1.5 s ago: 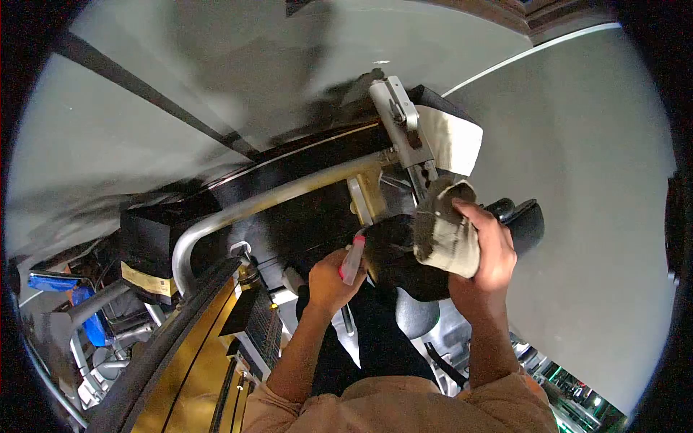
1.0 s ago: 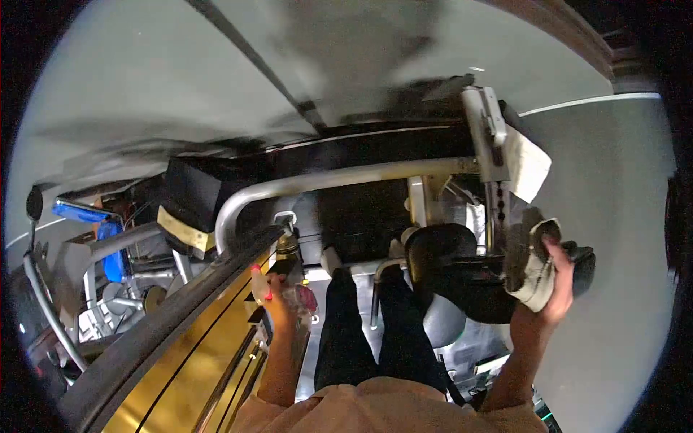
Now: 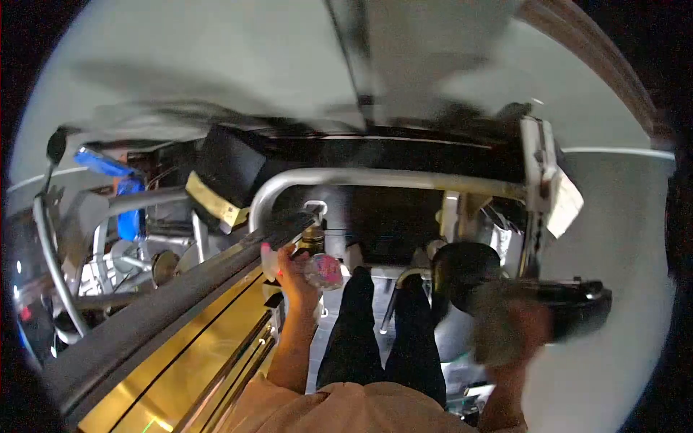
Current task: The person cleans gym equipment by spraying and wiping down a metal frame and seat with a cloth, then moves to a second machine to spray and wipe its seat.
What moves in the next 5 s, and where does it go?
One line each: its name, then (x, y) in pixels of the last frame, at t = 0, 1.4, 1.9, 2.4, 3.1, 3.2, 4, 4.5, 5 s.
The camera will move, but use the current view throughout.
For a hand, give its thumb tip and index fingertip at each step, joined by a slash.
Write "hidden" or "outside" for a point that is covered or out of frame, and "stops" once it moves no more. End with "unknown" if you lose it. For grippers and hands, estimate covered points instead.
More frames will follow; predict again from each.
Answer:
clear spray bottle with pink nozzle: (309, 268) (383, 196) stops
beige cleaning cloth: (498, 322) (481, 208) (444, 164) (454, 157) (473, 166) (467, 168) (426, 181) (495, 173) (474, 174)
left hand: (280, 252)/(292, 246) (383, 191)/(399, 166) (379, 191)/(388, 172) (385, 189)/(395, 168) (382, 190)/(391, 165) (383, 189)/(391, 165) (380, 192)/(390, 170) stops
right hand: (487, 316)/(495, 297) (483, 197)/(489, 201) (440, 176)/(447, 163) (459, 161)/(464, 166) (480, 175)/(482, 174) (476, 173)/(478, 172) (431, 192)/(443, 184) (485, 183)/(511, 174) (469, 186)/(486, 166)

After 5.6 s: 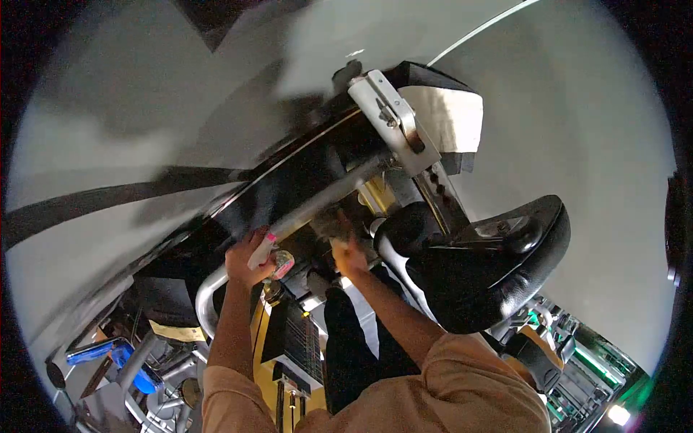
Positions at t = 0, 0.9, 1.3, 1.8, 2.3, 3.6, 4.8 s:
clear spray bottle with pink nozzle: (273, 258) (274, 260) (292, 301) (326, 316) (344, 305) (390, 307) (360, 330)
beige cleaning cloth: (330, 226) (351, 248) (330, 235) (317, 282) (318, 277) (329, 173) (233, 258)
left hand: (269, 256)/(263, 226) (268, 253)/(261, 223) (279, 297)/(275, 270) (333, 310)/(323, 289) (359, 308)/(341, 285) (329, 183)/(314, 181) (228, 267)/(223, 251)
right hand: (327, 244)/(334, 215) (360, 256)/(354, 236) (331, 264)/(337, 241) (330, 292)/(331, 269) (345, 318)/(344, 290) (384, 326)/(375, 291) (357, 347)/(346, 326)

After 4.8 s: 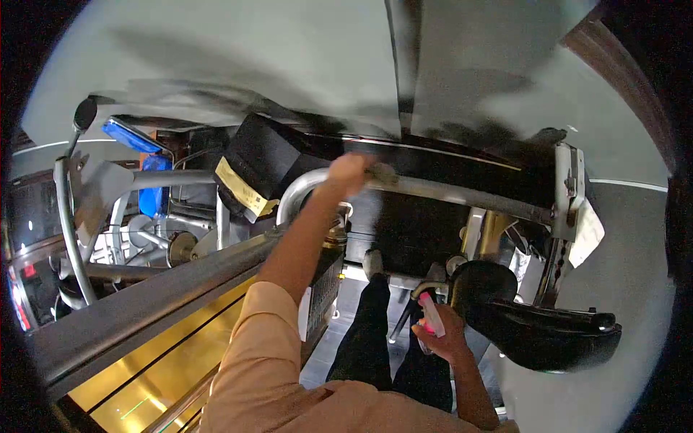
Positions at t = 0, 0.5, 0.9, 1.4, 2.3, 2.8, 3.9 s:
clear spray bottle with pink nozzle: (431, 318) (440, 319) (456, 321) (454, 313) (449, 322) (441, 337) hidden
beige cleaning cloth: (378, 174) (283, 183) (286, 195) (316, 219) (363, 200) (423, 223) (506, 218)
left hand: (366, 177)/(374, 162) (280, 194)/(272, 191) (282, 214)/(279, 210) (312, 220)/(310, 212) (357, 194)/(354, 189) (418, 217)/(411, 211) (500, 212)/(507, 211)
right hand: (414, 331)/(422, 306) (425, 330)/(432, 306) (441, 328)/(450, 311) (440, 316)/(447, 303) (433, 326)/(440, 308) (426, 343)/(433, 329) (465, 348)/(468, 337)

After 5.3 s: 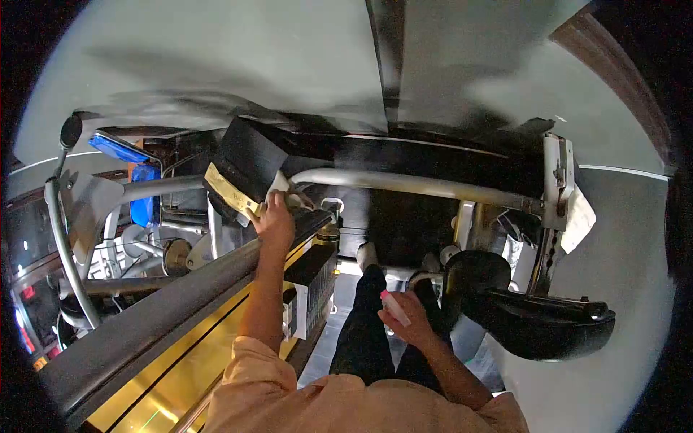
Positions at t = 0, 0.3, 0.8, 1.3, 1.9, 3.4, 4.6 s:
clear spray bottle with pink nozzle: (395, 310) (413, 311) (445, 313) (458, 311) hidden (616, 365) (607, 369)
beige cleaning cloth: (285, 193) (284, 217) (301, 233) (442, 164) (504, 189) (397, 290) (538, 189)
left hand: (284, 212)/(276, 196) (283, 235)/(282, 222) (288, 244)/(285, 231) (437, 176)/(440, 157) (509, 186)/(509, 186) (383, 280)/(396, 267) (545, 190)/(526, 181)
right hand: (381, 312)/(388, 303) (401, 315)/(405, 298) (435, 319)/(441, 303) (448, 325)/(452, 308) (455, 335)/(459, 322) (631, 339)/(621, 334) (620, 363)/(600, 352)

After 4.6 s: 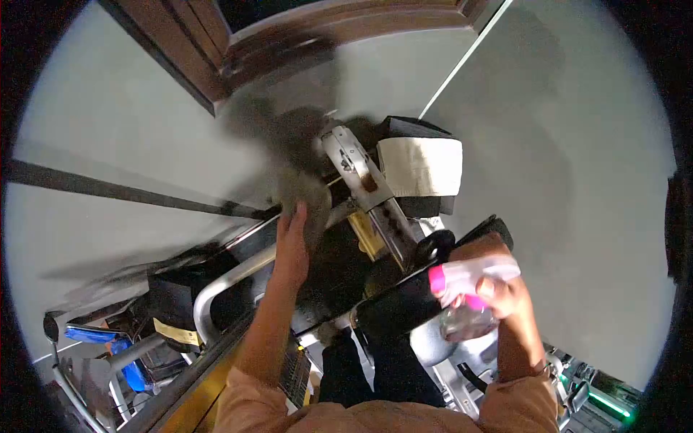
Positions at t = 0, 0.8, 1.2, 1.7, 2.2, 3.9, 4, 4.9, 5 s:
clear spray bottle with pink nozzle: (469, 302) (490, 279) (488, 278) (487, 269) (486, 266) (481, 278) (484, 279) (473, 383) (464, 390)
beige cleaning cloth: (304, 202) (373, 175) (379, 176) (345, 185) (372, 176) (332, 295) (320, 298) (339, 351) (360, 361)
left hand: (298, 203)/(300, 202) (380, 206)/(390, 184) (386, 202)/(390, 179) (335, 200)/(335, 180) (382, 204)/(396, 184) (325, 323)/(317, 295) (316, 319)/(309, 296) (334, 348)/(332, 336) (358, 361)/(355, 349)
right hand: (479, 284)/(445, 290) (494, 307)/(468, 291) (513, 285)/(467, 286) (528, 263)/(465, 275) (523, 261)/(466, 270) (489, 232)/(450, 240) (488, 231)/(451, 240) (478, 374)/(458, 367) (465, 383)/(450, 376)

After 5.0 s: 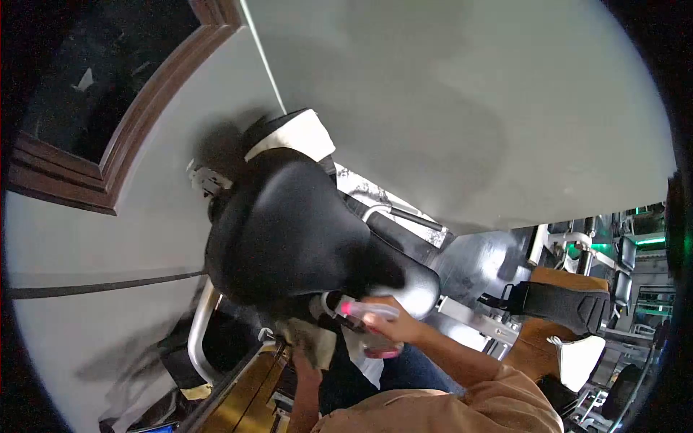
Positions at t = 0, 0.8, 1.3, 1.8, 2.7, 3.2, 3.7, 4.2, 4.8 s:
clear spray bottle with pink nozzle: (376, 328) (446, 362) (454, 374) (455, 370) (482, 368) (480, 374) (488, 368) (478, 368) (444, 349)
beige cleaning cloth: (311, 341) (353, 367) (321, 409) (374, 397) (367, 395) (380, 410) (399, 399) (385, 393) (152, 252)
left hand: (302, 340)/(304, 333) (337, 362)/(340, 355) (295, 424)/(305, 397) (353, 405)/(366, 381) (377, 406)/(376, 389) (359, 417)/(374, 399) (388, 402)/(400, 387) (372, 400)/(383, 381) (185, 277)/(181, 245)
right hand: (363, 319)/(353, 317) (433, 366)/(421, 360) (438, 375)/(429, 368) (445, 360)/(443, 361) (474, 364)/(468, 362) (469, 377)/(464, 372) (477, 368)/(478, 368) (467, 369)/(466, 368) (430, 351)/(433, 350)

